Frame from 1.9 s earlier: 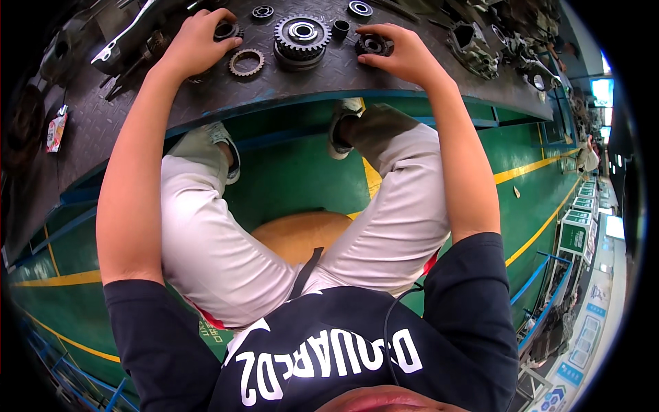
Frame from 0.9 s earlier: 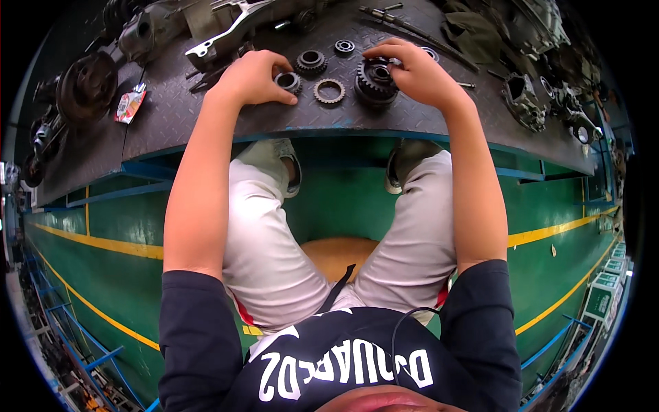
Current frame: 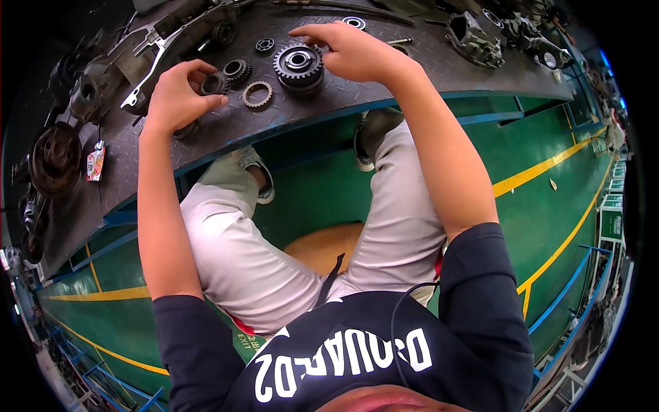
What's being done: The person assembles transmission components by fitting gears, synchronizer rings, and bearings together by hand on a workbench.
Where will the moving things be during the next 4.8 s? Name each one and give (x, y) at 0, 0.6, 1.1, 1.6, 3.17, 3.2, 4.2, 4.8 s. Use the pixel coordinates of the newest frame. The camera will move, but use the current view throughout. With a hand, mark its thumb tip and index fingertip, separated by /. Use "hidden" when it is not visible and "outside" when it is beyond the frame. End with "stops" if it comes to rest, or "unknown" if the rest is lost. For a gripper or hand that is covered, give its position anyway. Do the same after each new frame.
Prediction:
small helical gear with toothed hub: (213, 85) (254, 19) (288, 21) (325, 32) (364, 49) stops
silver ball bearing: (353, 23) (353, 23) (353, 23) (353, 23) (353, 23) (353, 23) (305, 48) (302, 50)
dark synchronizer sleeve ring: (185, 129) (185, 129) (185, 123) (184, 118) (203, 99) (201, 101) (209, 97) (210, 96)
left hand: (220, 103)/(213, 73) (272, 46)/outside (236, 39)/outside (202, 125)/(188, 94) (213, 116)/(206, 85) (210, 118)/(203, 87) (222, 106)/(217, 79) (220, 110)/(213, 77)
right hand: (329, 53)/(293, 31) (277, 28)/(267, 8) (300, 42)/(291, 5) (324, 49)/(323, 20) (363, 57)/(360, 34) (358, 54)/(356, 32) (309, 59)/(297, 39) (320, 76)/(300, 32)

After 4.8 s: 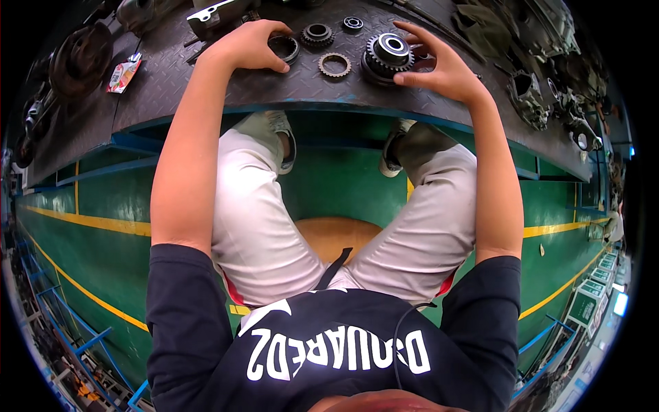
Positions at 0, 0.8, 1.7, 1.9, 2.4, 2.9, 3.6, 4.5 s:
large stacked gear assembly: (386, 60) (386, 59) (386, 87) (393, 88) (398, 83) (414, 77) (413, 75) (402, 74)
silver ball bearing: (392, 44) (392, 44) (396, 68) (407, 69) (403, 67) hidden hidden hidden
left hand: (284, 65)/(289, 30) (363, 35)/(350, 41) (389, 62)/(370, 75) (394, 67)/(376, 77) (396, 62)/(383, 75) (388, 55)/(390, 57) (385, 88)/(388, 55) (380, 93)/(381, 62)
right hand: (400, 75)/(396, 27) (385, 86)/(375, 24) (383, 111)/(390, 51) (388, 113)/(400, 58) (396, 106)/(408, 62) (401, 92)/(432, 61) (398, 91)/(434, 64) (387, 94)/(423, 56)

